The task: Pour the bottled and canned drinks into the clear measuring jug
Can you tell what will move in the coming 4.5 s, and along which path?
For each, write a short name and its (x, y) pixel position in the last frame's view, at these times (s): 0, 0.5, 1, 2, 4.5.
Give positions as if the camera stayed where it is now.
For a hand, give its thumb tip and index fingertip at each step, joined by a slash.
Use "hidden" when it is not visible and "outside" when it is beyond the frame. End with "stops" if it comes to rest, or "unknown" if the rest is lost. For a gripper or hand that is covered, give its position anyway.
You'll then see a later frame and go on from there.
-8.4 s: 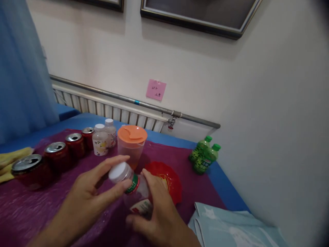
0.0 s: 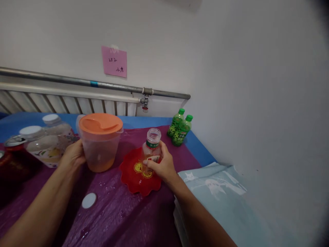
clear bottle with green neck band and red-white label: (152, 149) (153, 152) (151, 156) (147, 178) (191, 146)
wide white bottle cap: (89, 200) (89, 200) (87, 203) (124, 159) (203, 128)
clear bottle with yellow fruit label: (45, 149) (45, 149) (45, 149) (45, 149) (54, 180)
white bottle cap: (31, 131) (31, 131) (31, 131) (31, 131) (6, 172)
right hand: (144, 160)/(154, 139) (145, 160)/(155, 140) (144, 163)/(154, 139) (135, 178)/(137, 151) (136, 194)/(137, 163)

